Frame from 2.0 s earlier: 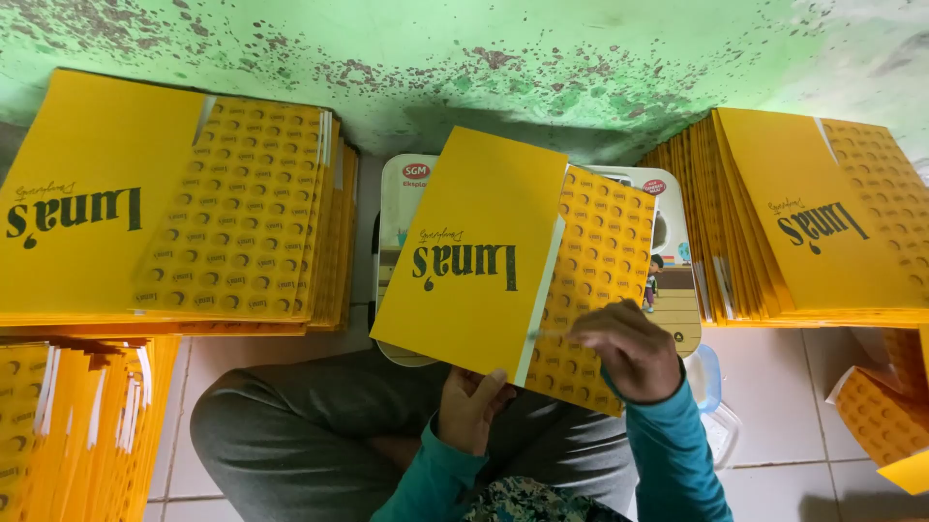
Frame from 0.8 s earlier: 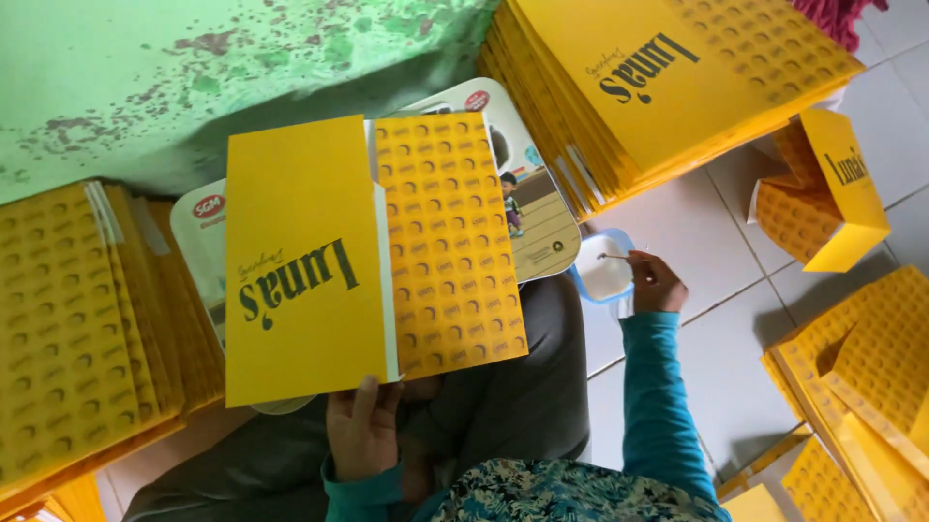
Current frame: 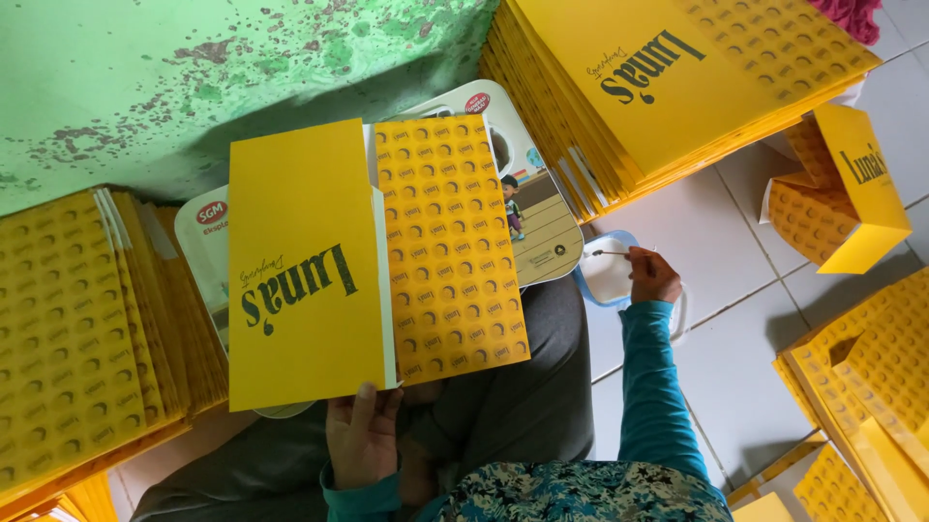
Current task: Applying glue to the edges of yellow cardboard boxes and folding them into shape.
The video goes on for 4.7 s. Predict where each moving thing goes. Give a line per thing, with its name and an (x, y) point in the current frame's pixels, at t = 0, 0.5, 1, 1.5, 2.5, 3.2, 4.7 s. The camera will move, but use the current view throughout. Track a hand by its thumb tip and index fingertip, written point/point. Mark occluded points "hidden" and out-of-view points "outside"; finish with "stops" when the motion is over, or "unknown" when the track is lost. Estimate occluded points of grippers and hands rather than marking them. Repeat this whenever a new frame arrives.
yellow Luna's cardboard box: (377, 261) (373, 260) (373, 259) (363, 266) (349, 273) stops
thin glue applicator stick: (613, 252) (605, 258) (636, 258) (522, 331) (428, 323) (435, 331) (416, 418)
left hand: (367, 385)/(346, 357) (366, 387)/(345, 360) (370, 387)/(351, 359) (387, 379)/(375, 353) (386, 379)/(373, 359) (390, 376)/(375, 355) (385, 376)/(377, 352)
right hand: (639, 251)/(632, 251) (637, 252)/(629, 254) (673, 262)/(664, 262) (570, 305)/(563, 313) (455, 287)/(450, 302) (463, 293)/(458, 307) (455, 442)/(445, 441)

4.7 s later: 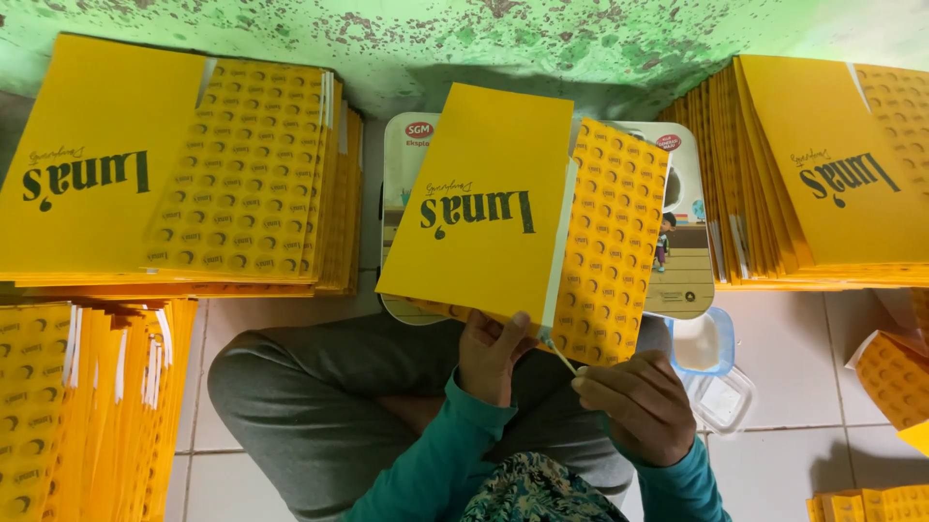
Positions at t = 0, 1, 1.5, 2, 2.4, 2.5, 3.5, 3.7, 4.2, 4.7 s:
thin glue applicator stick: (562, 357) (553, 360) (563, 333) (563, 299) (561, 271) (562, 268) (575, 181) (580, 162) (775, 230) (765, 371)
left hand: (522, 317)/(512, 296) (523, 317)/(511, 299) (520, 321)/(510, 296) (525, 319)/(510, 293) (521, 319)/(509, 295) (520, 320)/(507, 295) (508, 324)/(504, 297) (505, 325)/(502, 301) (504, 327)/(498, 295) (502, 330)/(491, 298)
right hand: (590, 391)/(584, 385) (578, 393)/(572, 390) (583, 354)/(592, 355) (588, 319)/(582, 317) (583, 290)/(576, 286) (584, 284)/(576, 281) (597, 176)/(592, 184) (603, 155)/(595, 164) (831, 265)/(826, 245) (775, 392)/(786, 393)

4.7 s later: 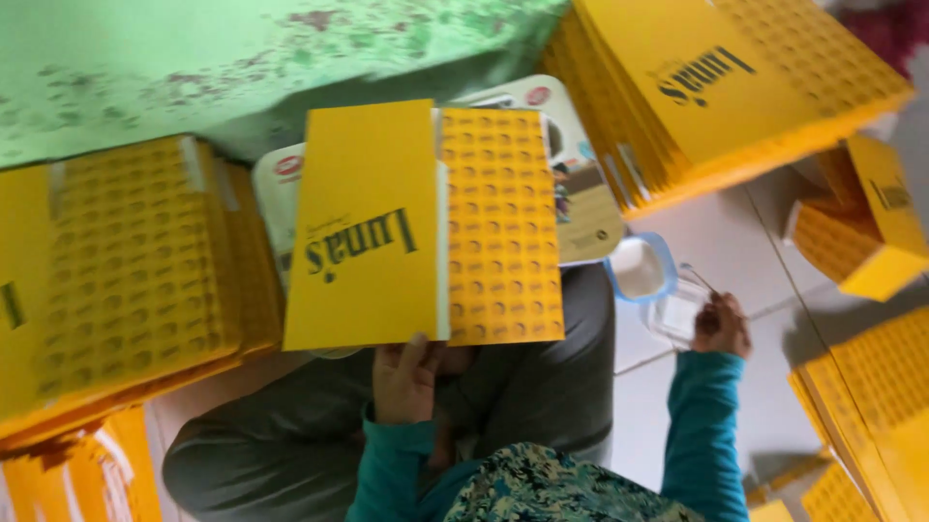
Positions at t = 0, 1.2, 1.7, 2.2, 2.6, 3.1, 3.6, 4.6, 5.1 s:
yellow Luna's cardboard box: (425, 226) (434, 227) (429, 218) (426, 217) (422, 213) (417, 212) (406, 216) (411, 214) (414, 218)
thin glue applicator stick: (700, 280) (684, 322) stops
left hand: (419, 338)/(404, 309) (433, 329)/(416, 302) (431, 328)/(417, 305) (438, 326)/(424, 303) (436, 326)/(426, 304) (437, 330)/(427, 307) (443, 331)/(428, 305) (447, 333)/(429, 310) (455, 326)/(444, 315)
right hand: (715, 296)/(725, 294) (564, 373)/(556, 358) (538, 317)/(535, 295) (536, 330)/(540, 302) (519, 327)/(530, 295) (511, 322)/(522, 292) (498, 311)/(502, 303) (446, 314)/(461, 301) (448, 316)/(462, 303)

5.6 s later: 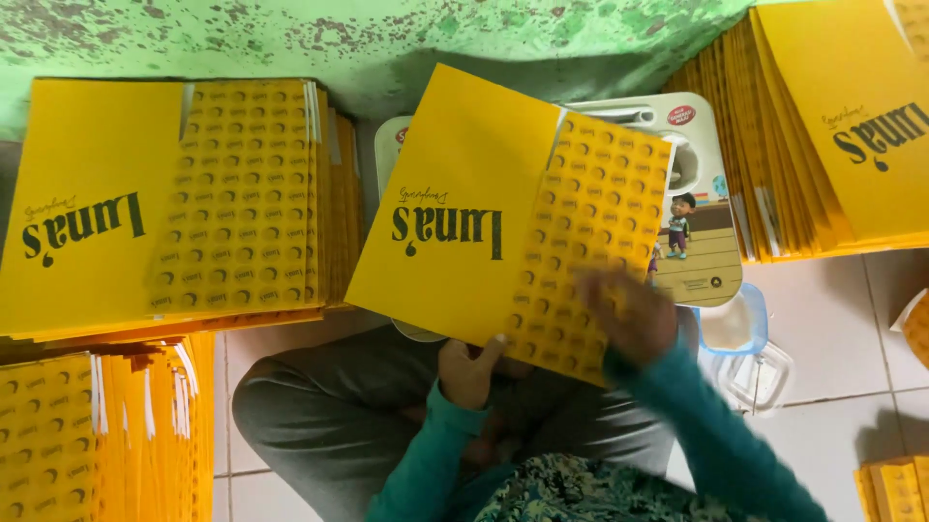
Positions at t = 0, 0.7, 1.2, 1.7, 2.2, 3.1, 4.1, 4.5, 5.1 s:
yellow Luna's cardboard box: (515, 225) (491, 229) (500, 219) (505, 216) (506, 220) (502, 222) (495, 228) stops
crumpled white tissue wad: (663, 165) (663, 165) (663, 165) (663, 165) (663, 165) (663, 165) (663, 165) (663, 165) (553, 221)
left hand: (508, 331)/(494, 322) (381, 258)/(376, 271) (384, 255)/(352, 232) (392, 257)/(356, 233) (419, 261)/(418, 251) (530, 293)/(490, 231) (570, 282)/(542, 230) (568, 279)/(548, 228) (567, 272)/(547, 223)
right hand: (579, 297)/(585, 283) (549, 231)/(559, 225) (555, 240)/(569, 237) (560, 242)/(573, 236) (561, 241)/(576, 238) (562, 238)/(571, 232) (556, 235)/(564, 235) (649, 176)/(655, 172) (563, 217)/(560, 211)

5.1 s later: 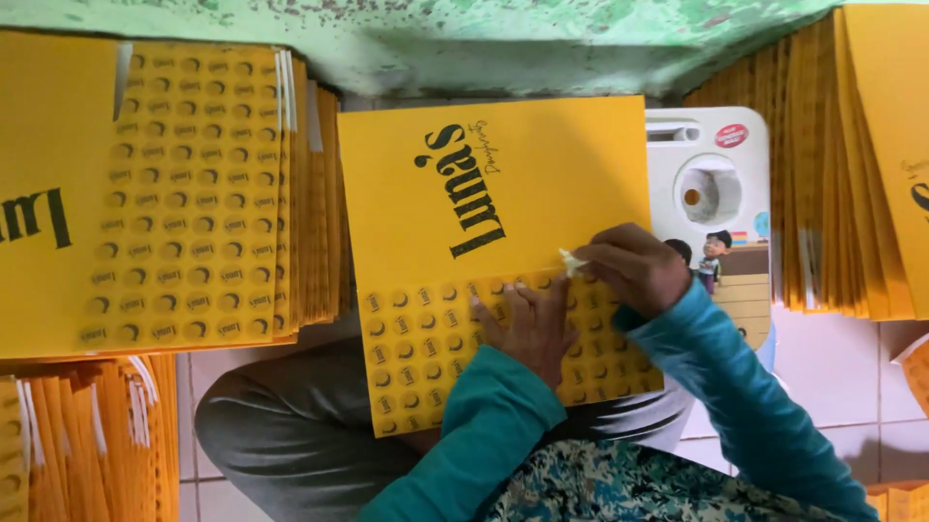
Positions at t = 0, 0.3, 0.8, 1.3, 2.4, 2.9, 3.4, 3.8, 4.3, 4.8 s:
crumpled white tissue wad: (572, 262) (560, 260) (519, 265) (465, 270) (378, 245) (396, 293) (433, 284) (517, 276) (518, 278) (575, 273)
left hand: (581, 320)/(566, 272) (579, 322)/(559, 275) (568, 305)/(543, 286) (573, 341)/(537, 309) (571, 356)/(551, 305) (570, 352)/(546, 303) (576, 351)/(536, 315) (560, 346)/(542, 314) (476, 345)/(460, 297) (492, 326)/(475, 285)
right hand: (584, 261)/(581, 254) (574, 265)/(570, 262) (524, 273)/(527, 273) (470, 275)/(479, 271) (380, 240)/(366, 218) (398, 294)/(406, 297) (429, 283)/(455, 290) (526, 282)/(531, 279) (526, 283)/(526, 286) (579, 276)/(585, 281)

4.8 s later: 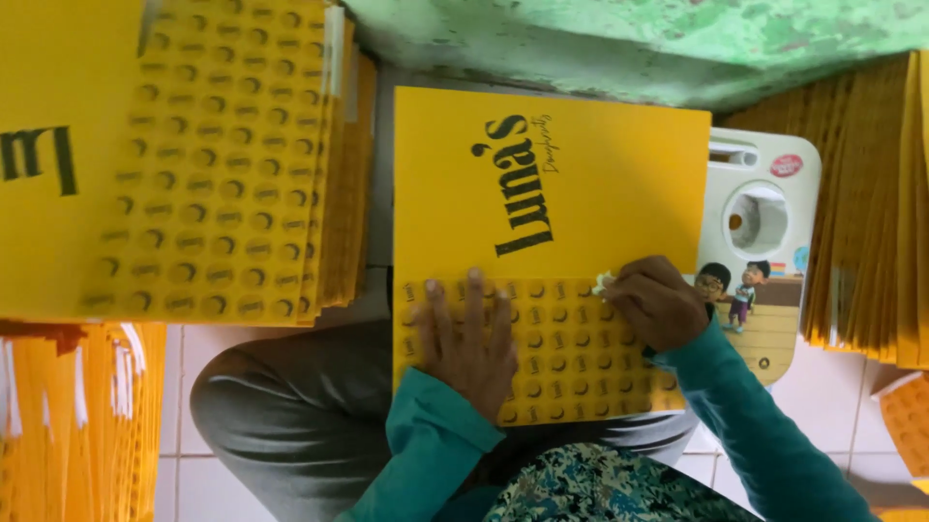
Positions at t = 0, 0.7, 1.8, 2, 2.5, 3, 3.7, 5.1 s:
crumpled white tissue wad: (604, 284) (648, 293) (658, 301) (658, 299) (660, 299) (663, 297) hidden (509, 275)
left hand: (523, 332)/(513, 287) (598, 334)/(594, 284) (590, 357)/(588, 291) (596, 331)/(593, 284) (599, 347)/(592, 289) (592, 344)/(601, 303) (590, 330)/(599, 308) (587, 328)/(582, 312)
right hand: (607, 287)/(612, 293) (650, 292)/(645, 285) (643, 304)/(644, 290) (642, 300)/(645, 289) (641, 298)/(641, 289) (641, 293)/(643, 286) (583, 280)/(581, 279) (514, 271)/(512, 268)

